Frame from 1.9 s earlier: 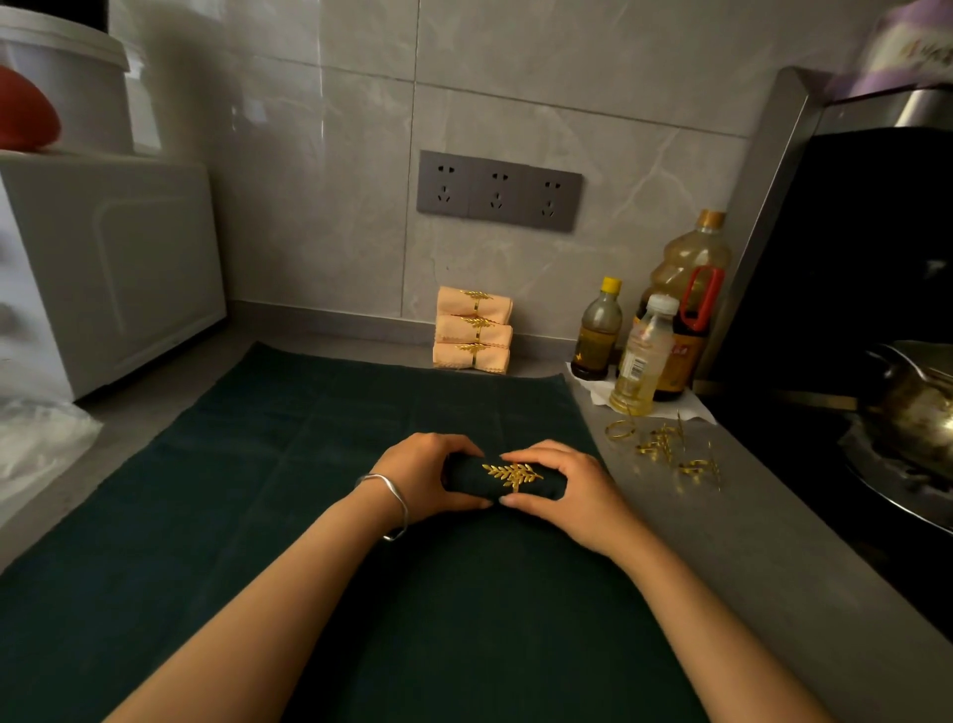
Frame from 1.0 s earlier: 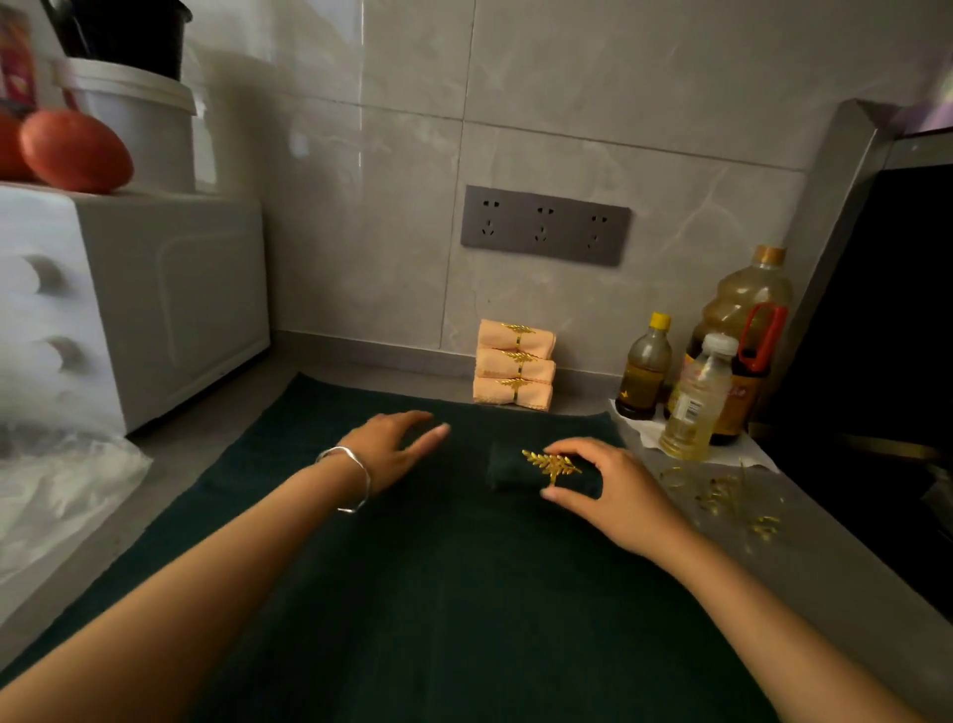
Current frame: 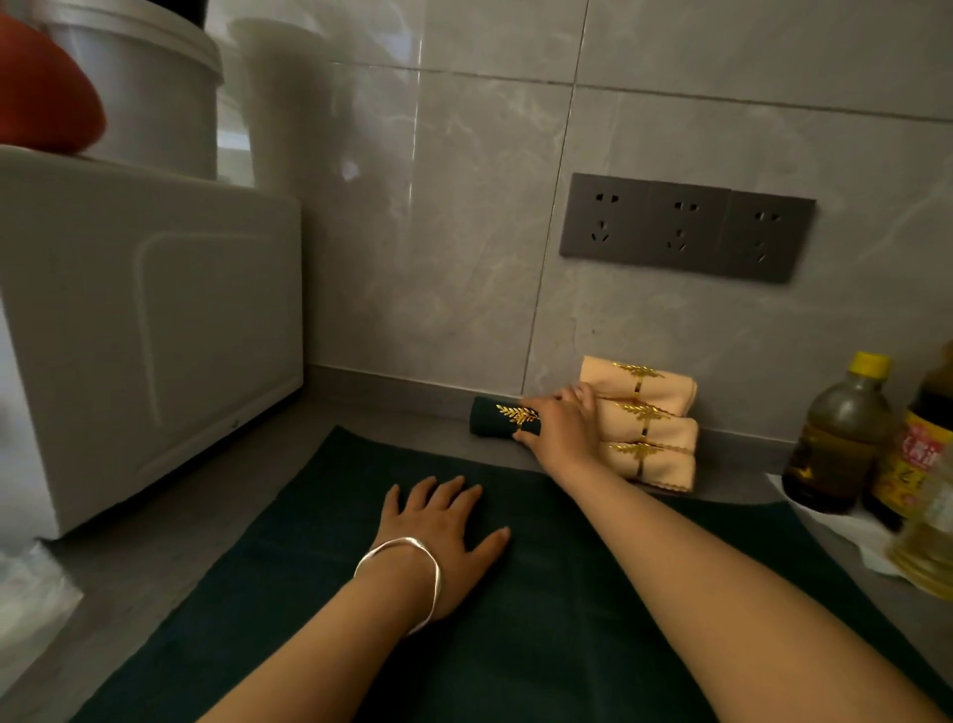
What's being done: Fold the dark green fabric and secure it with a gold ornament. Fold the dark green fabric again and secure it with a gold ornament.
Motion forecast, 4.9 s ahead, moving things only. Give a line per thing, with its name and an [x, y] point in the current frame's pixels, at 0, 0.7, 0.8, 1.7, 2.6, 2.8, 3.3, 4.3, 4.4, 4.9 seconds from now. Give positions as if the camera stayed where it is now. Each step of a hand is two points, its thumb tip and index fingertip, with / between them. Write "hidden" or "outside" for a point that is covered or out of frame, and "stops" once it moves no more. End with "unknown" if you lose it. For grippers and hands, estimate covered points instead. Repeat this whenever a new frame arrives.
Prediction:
dark green cloth napkin: [521, 604] [521, 604] [521, 604] [521, 604] outside [565, 698] [546, 677] [541, 641] [535, 635] [546, 631]
left hand: [507, 525]/[483, 472] [554, 609]/[522, 531] [591, 703]/[547, 583] unknown
right hand: [515, 422]/[523, 391] [606, 575]/[601, 509] [653, 655]/[640, 570] unknown

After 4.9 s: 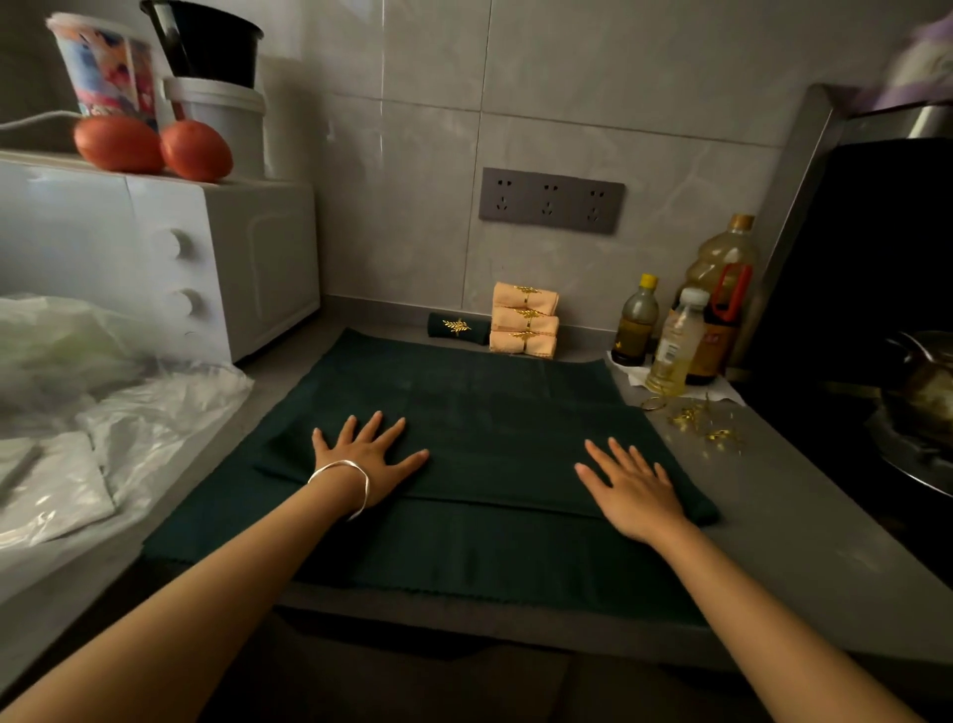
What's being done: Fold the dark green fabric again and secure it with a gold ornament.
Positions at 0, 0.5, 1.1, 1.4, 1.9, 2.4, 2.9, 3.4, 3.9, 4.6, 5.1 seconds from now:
dark green cloth napkin: [484, 459] [487, 452] [489, 444] [494, 455] [489, 456] [489, 447] [500, 448] [506, 451] [510, 453] [493, 452] [471, 449]
left hand: [425, 452]/[402, 413] [389, 437]/[365, 411] [414, 470]/[438, 437] [414, 452]/[422, 450] [415, 426]/[408, 416] [423, 409]/[417, 391] [487, 437]/[487, 410] [497, 444]/[486, 410] [499, 444]/[487, 410] [484, 441]/[470, 406] [371, 418]/[357, 389]
right hand: [577, 463]/[587, 438] [613, 463]/[628, 440] [574, 487]/[545, 454] [583, 476]/[568, 489] [570, 443]/[567, 446] [562, 430]/[562, 426] [518, 415]/[514, 399] [532, 436]/[543, 414] [630, 447]/[649, 429] [503, 432]/[512, 410] [504, 432]/[511, 411]

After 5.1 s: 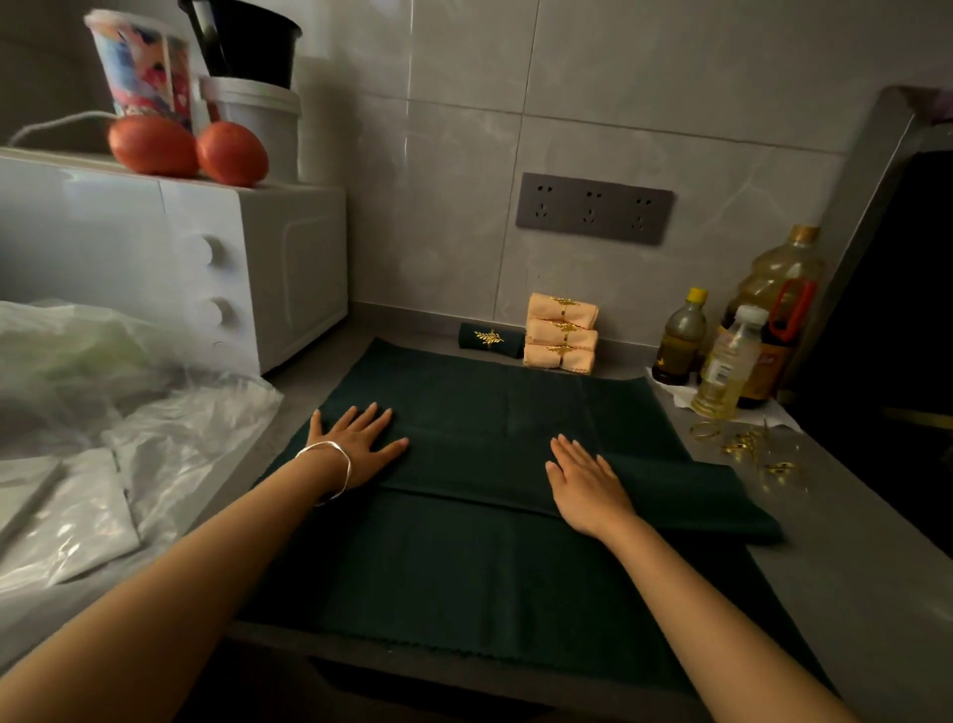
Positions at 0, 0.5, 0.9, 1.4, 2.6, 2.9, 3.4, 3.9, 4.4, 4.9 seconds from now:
dark green cloth napkin: [509, 474] [531, 466] [525, 465] [521, 524] [614, 473] [613, 410] [617, 480] [624, 486] [628, 486] [632, 481]
left hand: [405, 439]/[390, 406] [472, 437]/[471, 427] [456, 433]/[445, 424] [479, 499]/[466, 494] [565, 445]/[561, 461] [554, 410]/[558, 459] [577, 480]/[568, 494] [575, 500]/[571, 512] [581, 505]/[574, 515] [603, 528]/[623, 478]
right hand: [548, 459]/[553, 434] [497, 493]/[494, 472] [492, 493]/[477, 481] [588, 525]/[575, 517] [665, 450]/[649, 445] [651, 383]/[653, 376] [650, 454]/[645, 450] [643, 452]/[650, 473] [665, 510]/[687, 508] [661, 550]/[646, 489]

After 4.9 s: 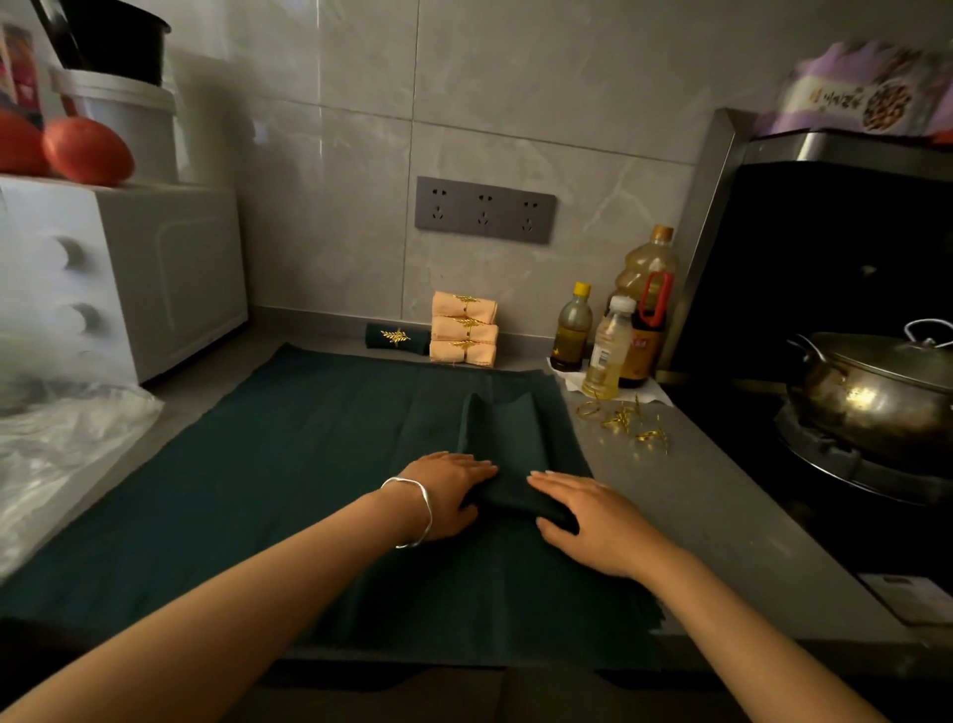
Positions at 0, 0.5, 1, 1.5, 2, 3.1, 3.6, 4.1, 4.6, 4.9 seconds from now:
dark green cloth napkin: [508, 456] [507, 505] [504, 497] [501, 447] [496, 457] [502, 462] [504, 504] [499, 501] [500, 479] [495, 476]
left hand: [482, 501]/[503, 455] [483, 560]/[517, 507] [457, 530]/[481, 483] [462, 470]/[453, 478] [458, 460]/[450, 473] [480, 485]/[498, 440] [472, 515]/[502, 468] [450, 526]/[473, 482] [457, 476]/[445, 491] [456, 470]/[442, 463]
right hand: [530, 513]/[521, 462] [544, 568]/[519, 501] [546, 556]/[525, 504] [531, 466]/[552, 486] [526, 458]/[542, 453] [509, 446]/[514, 427] [541, 528]/[511, 474] [546, 537]/[529, 507] [536, 481]/[546, 484] [527, 474]/[547, 474]

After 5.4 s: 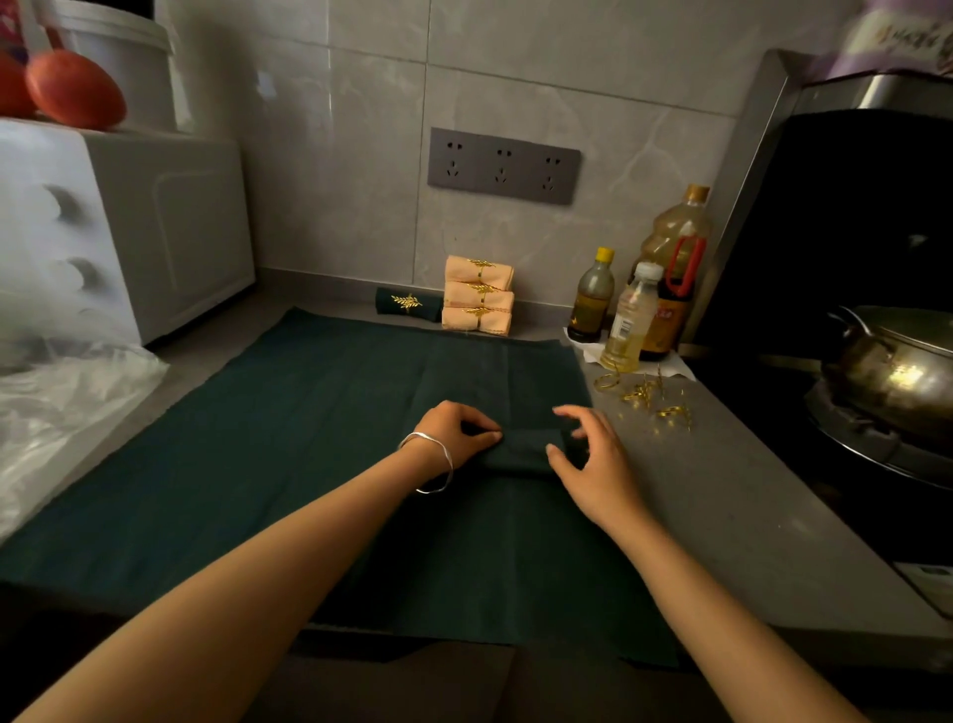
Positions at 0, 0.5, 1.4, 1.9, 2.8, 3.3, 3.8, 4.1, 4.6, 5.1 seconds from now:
dark green cloth napkin: [521, 450] [516, 454] [512, 460] [515, 449] [537, 434] [539, 430] [563, 405] [582, 407] [544, 379] [486, 373]
gold leaf napkin ring: [673, 413] [673, 413] [673, 413] [673, 413] [673, 413] [673, 413] [673, 413] [673, 412] [607, 405] [519, 362]
left hand: [496, 433]/[498, 429] [509, 434]/[518, 417] [474, 462]/[480, 441] [470, 440]/[467, 436] [514, 437]/[534, 414] [534, 436]/[534, 411] [576, 412]/[565, 383] [596, 412]/[586, 392] [557, 388]/[550, 365] [493, 384]/[489, 360]
right hand: [546, 445]/[552, 410] [526, 450]/[521, 421] [550, 479]/[540, 453] [555, 451]/[556, 443] [549, 425]/[546, 416] [547, 443]/[546, 424] [641, 392]/[654, 376] [652, 410]/[689, 388] [587, 415]/[600, 378] [503, 387]/[512, 351]

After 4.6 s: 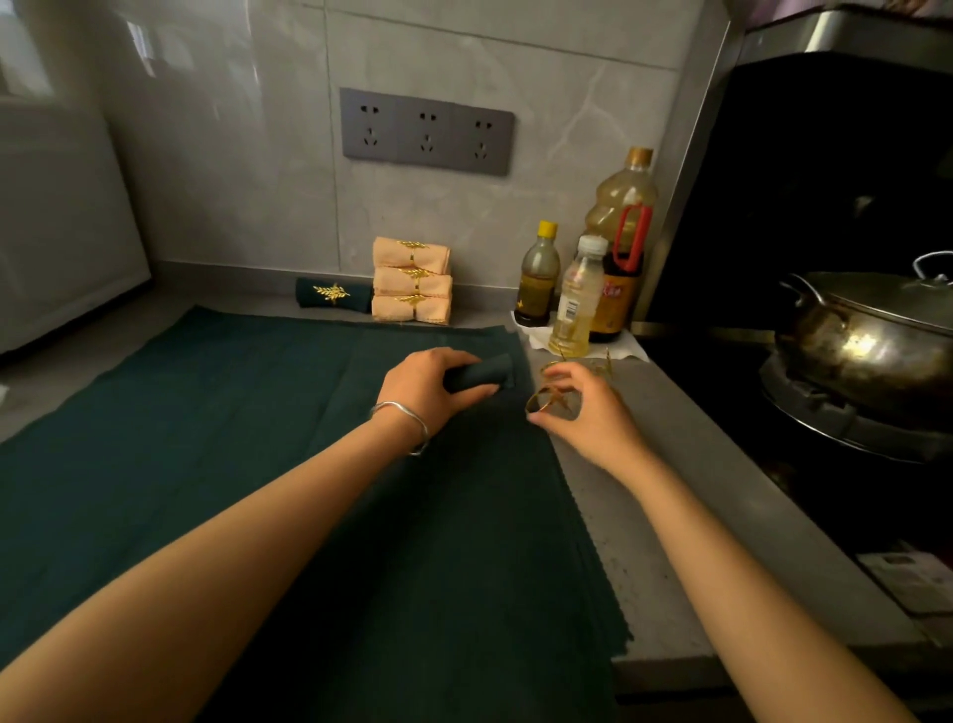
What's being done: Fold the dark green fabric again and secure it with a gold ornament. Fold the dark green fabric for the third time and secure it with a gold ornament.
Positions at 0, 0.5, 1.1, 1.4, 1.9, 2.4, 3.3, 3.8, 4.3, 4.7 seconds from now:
dark green cloth napkin: [475, 376] [406, 373] [414, 404] [412, 396] [409, 399] [424, 392] [424, 412] [386, 356] [326, 293] [327, 299]
gold leaf napkin ring: [548, 400] [433, 359] [418, 397] [416, 388] [416, 388] [403, 386] [432, 405] [384, 348] [321, 285] [325, 288]
left hand: [489, 385]/[483, 359] [413, 386]/[410, 358] [419, 420]/[422, 395] [420, 412]/[426, 372] [434, 414]/[431, 380] [412, 413]/[410, 371] [405, 430]/[405, 389] [358, 377]/[364, 338] [284, 278]/[292, 282] [306, 301]/[298, 288]
right hand: [527, 413]/[541, 369] [424, 390]/[431, 346] [415, 429]/[408, 377] [434, 402]/[425, 372] [437, 406]/[431, 373] [461, 406]/[457, 370] [422, 430]/[423, 393] [393, 371]/[396, 337] [333, 297]/[341, 275] [340, 306]/[346, 272]

